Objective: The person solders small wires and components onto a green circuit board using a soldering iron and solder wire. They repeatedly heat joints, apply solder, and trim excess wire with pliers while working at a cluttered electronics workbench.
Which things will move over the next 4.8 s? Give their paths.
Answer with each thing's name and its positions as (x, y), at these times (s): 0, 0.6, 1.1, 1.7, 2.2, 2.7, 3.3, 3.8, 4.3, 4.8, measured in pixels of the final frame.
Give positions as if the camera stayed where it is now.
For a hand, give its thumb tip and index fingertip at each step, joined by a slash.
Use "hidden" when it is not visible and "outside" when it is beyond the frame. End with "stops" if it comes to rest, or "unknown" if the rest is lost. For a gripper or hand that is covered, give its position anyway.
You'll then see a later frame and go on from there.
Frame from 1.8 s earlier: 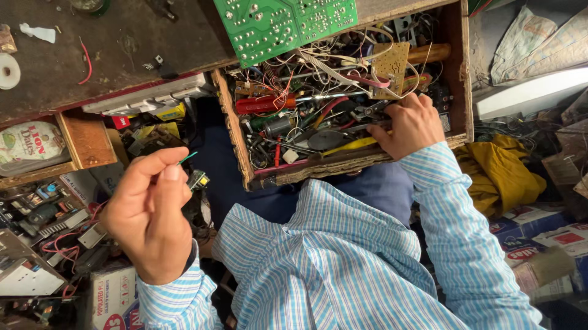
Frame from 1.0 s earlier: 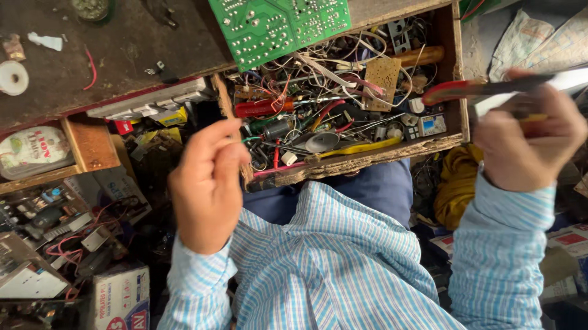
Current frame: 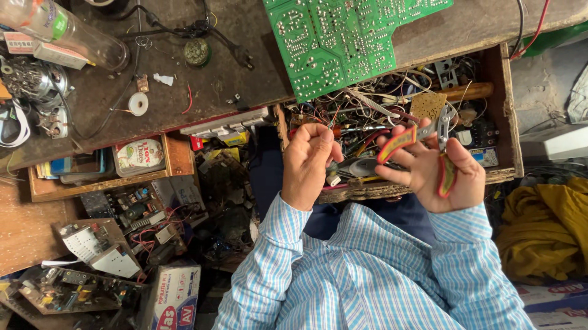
thin green wire with small circuit module: (332, 124) (348, 140) (354, 140) (365, 132) (340, 127) (355, 132) (410, 128) (496, 11) hidden hidden
red and yellow handled cutting pliers: (432, 142) (369, 155) (365, 159) (366, 155) (438, 135) (420, 149) (427, 149) stops
left hand: (329, 134)/(331, 136) (341, 147)/(340, 145) (346, 149)/(344, 146) (359, 133)/(359, 126) (332, 124)/(331, 118) (345, 133)/(348, 129) (396, 141)/(401, 132) (482, 37)/(453, 34) outside unknown
right hand: (453, 142)/(423, 125) (369, 176)/(366, 137) (365, 177)/(362, 137) (356, 168)/(360, 145) (420, 130)/(431, 117) (372, 163)/(425, 132) (437, 117)/(461, 89) outside unknown

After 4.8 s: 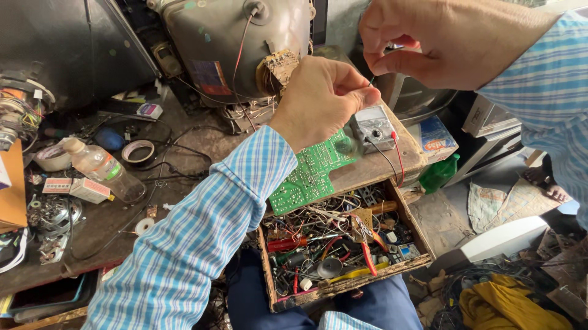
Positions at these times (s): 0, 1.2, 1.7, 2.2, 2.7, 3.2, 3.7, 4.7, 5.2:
thin green wire with small circuit module: (372, 80) (378, 79) (387, 76) (383, 80) (373, 93) (372, 94) (368, 105) (371, 103) (361, 102)
left hand: (370, 98)/(368, 96) (389, 97)/(368, 100) (392, 92)/(389, 95) (389, 93)/(382, 96) (386, 111)/(364, 114) (380, 108)/(375, 110) (381, 118)/(362, 120) (379, 114)/(358, 115) (366, 114)/(349, 113)
right hand: (379, 67)/(381, 51) (384, 69)/(391, 53) (387, 68)/(396, 57) (397, 63)/(396, 58) (399, 101)/(395, 70) (387, 90)/(387, 76) (390, 96)/(382, 80) (404, 84)/(405, 73) (385, 110)/(381, 78)

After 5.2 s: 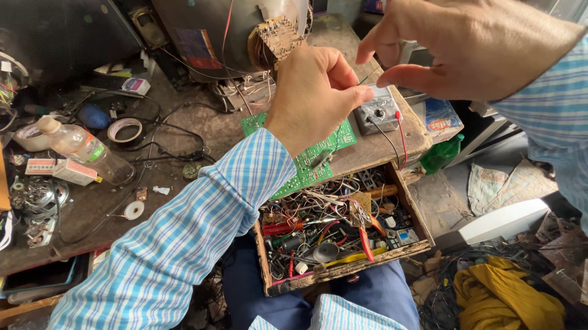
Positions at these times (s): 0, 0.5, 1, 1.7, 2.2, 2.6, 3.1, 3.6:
thin green wire with small circuit module: (365, 79) hidden hidden (386, 102) (383, 87) (356, 132) (290, 266) (297, 226)
left hand: (370, 92)/(350, 91) (379, 90)/(388, 83) (375, 97)/(370, 94) (391, 111)/(378, 113) (378, 96)/(375, 103) (375, 113)/(354, 113) (310, 237)/(304, 238) (294, 226)/(291, 228)
right hand: (393, 89)/(390, 50) (381, 72)/(396, 59) (374, 83)/(379, 59) (403, 71)/(423, 67) (398, 71)/(417, 68) (387, 83)/(392, 79) (384, 253)/(390, 239) (361, 240)/(372, 234)

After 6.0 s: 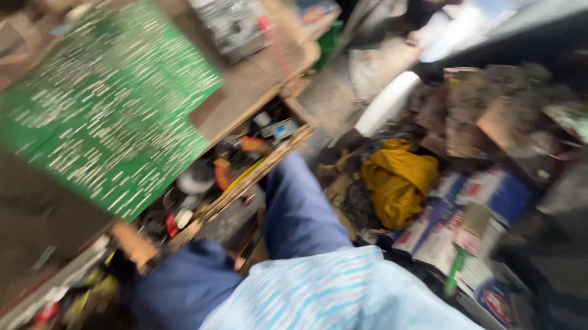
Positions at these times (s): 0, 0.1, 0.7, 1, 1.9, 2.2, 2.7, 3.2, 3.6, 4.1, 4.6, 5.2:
thin green wire with small circuit module: hidden hidden outside outside outside outside outside outside outside (41, 298) outside (12, 295)
red and yellow handled cutting pliers: (234, 159) (234, 159) (234, 159) (243, 134) (223, 161) (216, 171) (216, 171) hidden hidden hidden hidden hidden
wooden drawer full of tools and wires: (216, 179) (216, 179) (216, 179) (216, 179) (216, 179) (216, 179) (216, 179) (203, 170) hidden hidden hidden hidden
yellow soldering iron: hidden hidden hidden hidden hidden hidden hidden hidden hidden (221, 179) (266, 227) outside
right hand: outside/(192, 320) outside/(150, 314) (215, 214)/(222, 194) (233, 168)/(230, 149) outside outside (250, 230)/(277, 191) (186, 184)/(228, 131) (156, 182)/(158, 176) (213, 176)/(213, 179) (270, 237)/(263, 236) outside/(17, 248)

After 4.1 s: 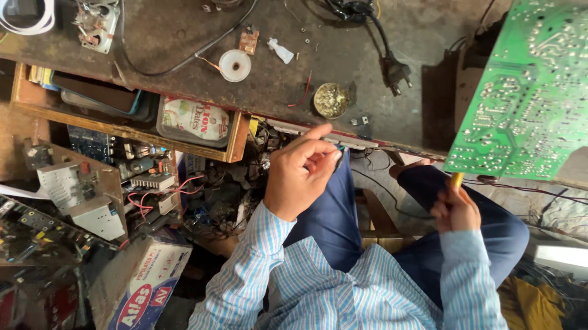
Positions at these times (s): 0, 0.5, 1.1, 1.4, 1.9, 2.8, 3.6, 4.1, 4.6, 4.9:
thin green wire with small circuit module: (340, 148) (309, 114) (322, 122) (319, 133) (271, 92) (271, 99) (271, 98) (272, 98) (297, 99) (320, 97)
yellow soldering iron: (456, 182) (510, 287) (389, 64) (386, 55) (518, 79) (301, 60) (337, 94) (344, 97) (481, 162) (456, 175)
left hand: (333, 152)/(329, 147) (301, 125)/(301, 118) (315, 128)/(313, 123) (310, 140)/(309, 134) (267, 100)/(264, 94) (268, 108)/(266, 104) (268, 107)/(265, 104) (269, 107)/(266, 105) (289, 106)/(284, 105) (314, 99)/(309, 100)
right hand: (455, 174)/(447, 173) (511, 301)/(485, 281) (391, 94)/(377, 106) (389, 81)/(374, 88) (538, 129)/(515, 110) (302, 60)/(304, 48) (344, 96)/(343, 80) (354, 100)/(354, 86) (461, 186)/(496, 177) (473, 194)/(483, 178)

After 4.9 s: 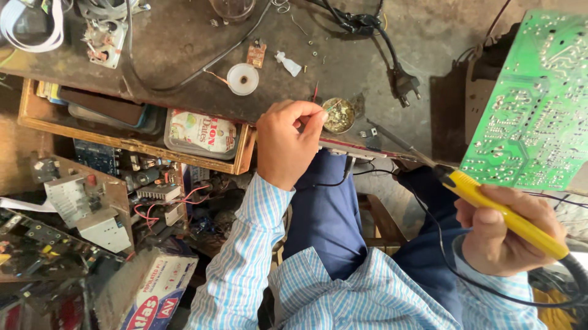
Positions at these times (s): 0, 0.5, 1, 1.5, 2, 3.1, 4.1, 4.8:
thin green wire with small circuit module: (329, 110) (324, 113) (324, 113) (324, 114) (324, 115) (322, 126) (321, 128) (320, 120)
yellow soldering iron: (469, 188) (427, 167) (410, 157) (408, 155) (409, 155) (451, 187) (396, 198) (425, 195)
left hand: (322, 112)/(318, 112) (317, 113)/(314, 114) (316, 113)/(313, 114) (317, 113)/(314, 114) (316, 113)/(313, 115) (312, 128)/(308, 127) (312, 131)/(308, 130) (312, 124)/(309, 122)
right hand: (488, 209)/(496, 191) (438, 175)/(443, 163) (424, 165)/(424, 153) (424, 166)/(422, 152) (424, 162)/(423, 149) (465, 199)/(474, 187) (404, 210)/(414, 198) (434, 209)/(444, 197)

